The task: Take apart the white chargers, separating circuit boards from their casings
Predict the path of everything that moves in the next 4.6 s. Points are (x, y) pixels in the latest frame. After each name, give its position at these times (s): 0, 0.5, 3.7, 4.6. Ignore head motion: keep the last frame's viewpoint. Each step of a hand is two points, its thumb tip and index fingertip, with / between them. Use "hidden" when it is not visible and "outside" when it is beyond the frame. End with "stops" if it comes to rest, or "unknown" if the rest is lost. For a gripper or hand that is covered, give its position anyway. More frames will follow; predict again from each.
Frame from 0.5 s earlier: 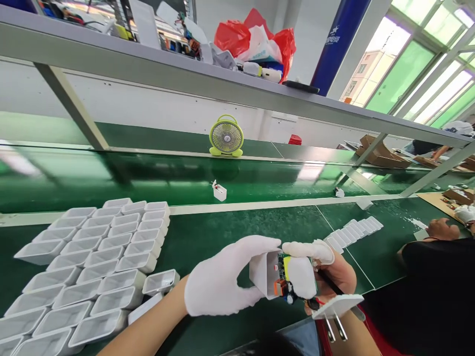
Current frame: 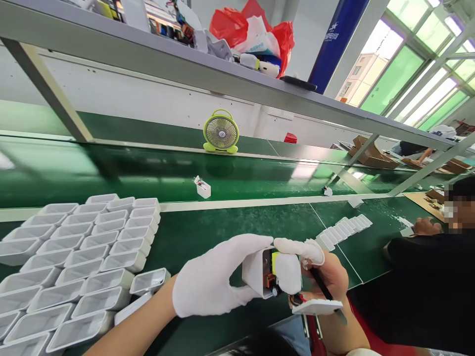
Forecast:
circuit board with plug cap: (284, 273) (284, 274) (288, 292) (289, 291)
black tweezers: (325, 291) (324, 294) (332, 327) (332, 327)
right hand: (296, 301)/(292, 263) (295, 302)/(291, 259) (296, 317)/(287, 276) (295, 315)/(288, 272)

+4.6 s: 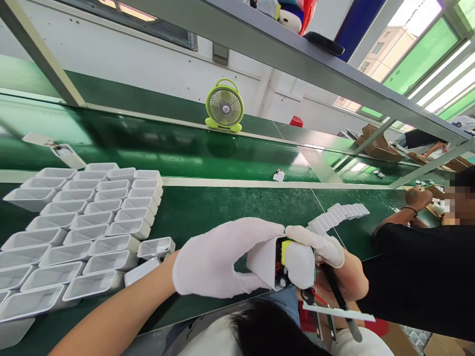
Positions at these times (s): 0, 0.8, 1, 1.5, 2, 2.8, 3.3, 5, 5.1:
white charger casing: hidden (271, 254) (257, 233) (249, 210) (251, 211) (251, 212) (253, 214) (240, 205) (242, 212)
circuit board with plug cap: (296, 264) (275, 261) (250, 205) (246, 196) (244, 195) (246, 197) (248, 198) hidden hidden
black tweezers: (338, 297) (324, 283) (331, 215) (334, 225) (324, 255) (303, 249) (307, 254) hidden (327, 220)
right hand: (301, 284)/(297, 247) (276, 287)/(291, 256) (317, 221)/(297, 217) (310, 218)/(314, 213) (284, 228)/(276, 225) (276, 228)/(271, 243) (282, 230)/(276, 249) unknown

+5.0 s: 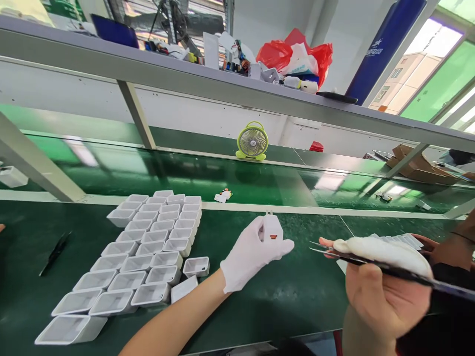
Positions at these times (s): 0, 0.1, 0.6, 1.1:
white charger casing: (272, 231) (272, 238) (256, 266) (253, 263)
black tweezers: hidden (358, 252) (295, 244) hidden
left hand: (292, 245)/(274, 238) (292, 253)/(274, 244) (270, 277)/(259, 272) (263, 272)/(250, 272)

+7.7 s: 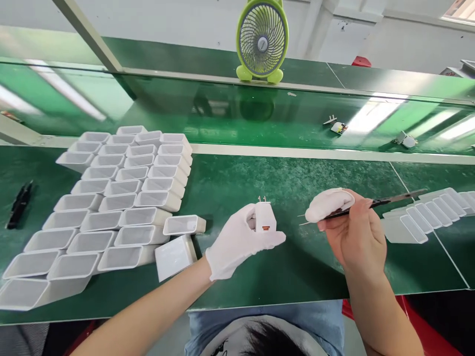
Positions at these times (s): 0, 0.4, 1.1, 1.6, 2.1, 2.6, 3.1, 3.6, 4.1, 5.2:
white charger casing: (265, 221) (262, 218) (260, 216) (262, 215) (263, 213) (260, 215) (261, 214) (259, 215) (263, 217) (260, 237)
circuit board with plug cap: (263, 203) (255, 203) hidden hidden hidden hidden hidden hidden hidden (278, 222)
black tweezers: (360, 206) (337, 252) (324, 258) (314, 267) (321, 248) (316, 273) (312, 284) (306, 276) (322, 266) (354, 223)
left hand: (286, 233)/(271, 221) (281, 234)/(267, 225) (277, 225)/(261, 222) (277, 221)/(257, 227) (278, 222)/(268, 223) (275, 221)/(260, 231) (278, 217)/(263, 228) (276, 223)/(260, 226) (281, 224)/(260, 224) (276, 263)/(289, 229)
right hand: (356, 194)/(319, 209) (286, 234)/(282, 232) (280, 231)/(279, 237) (276, 232)/(277, 242) (279, 226)/(275, 225) (273, 230)/(270, 238) (270, 230)/(269, 244) (270, 232)/(270, 244) (276, 229)/(275, 237) (327, 219)/(330, 209)

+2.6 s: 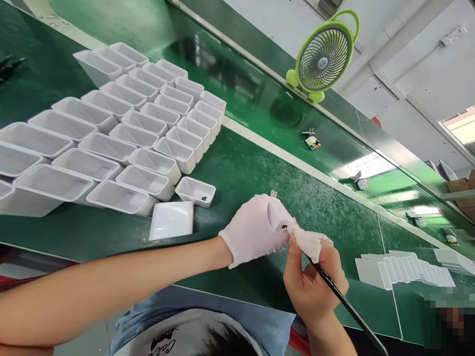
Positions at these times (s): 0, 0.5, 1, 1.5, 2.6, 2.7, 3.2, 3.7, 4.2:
white charger casing: (279, 216) (278, 214) (277, 214) (275, 217) (272, 234) (271, 236) (268, 230) (267, 220) (270, 220)
circuit board with plug cap: hidden hidden hidden hidden (293, 228) (292, 228) (292, 223) (267, 203) hidden
black tweezers: (334, 288) (327, 297) (327, 288) (339, 283) (383, 256) (385, 254) (374, 250) (367, 293) (340, 289)
left hand: (291, 227)/(276, 231) (294, 225)/(275, 229) (291, 229)/(275, 226) (292, 232)/(273, 224) (323, 267)/(307, 239) (318, 267)/(305, 238) (320, 261)/(303, 231) (291, 240)/(274, 228) (289, 238)/(274, 233)
right hand: (292, 235)/(293, 241) (289, 233)/(290, 246) (293, 236)/(293, 247) (296, 235)/(296, 242) (361, 244)/(359, 236) (364, 241)/(358, 236) (349, 238)/(350, 229) (303, 254)/(317, 248) (292, 243)/(306, 234)

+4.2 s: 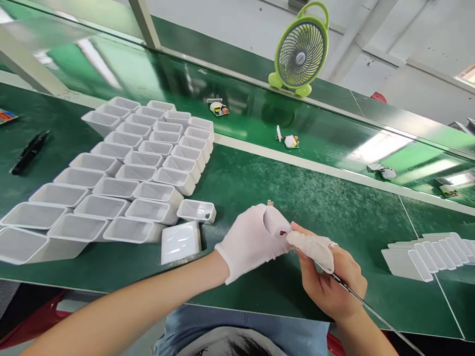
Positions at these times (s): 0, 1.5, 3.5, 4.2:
white charger casing: (276, 223) (281, 220) (285, 252) (285, 252)
black tweezers: (349, 289) (330, 285) hidden hidden
circuit board with plug cap: (290, 141) (290, 141) (276, 164) (286, 193)
circuit board with plug cap: (387, 173) (387, 173) (387, 173) (344, 157)
right hand: (296, 246)/(300, 235) (291, 242)/(287, 248) (282, 170)/(276, 154) (311, 155)/(312, 150)

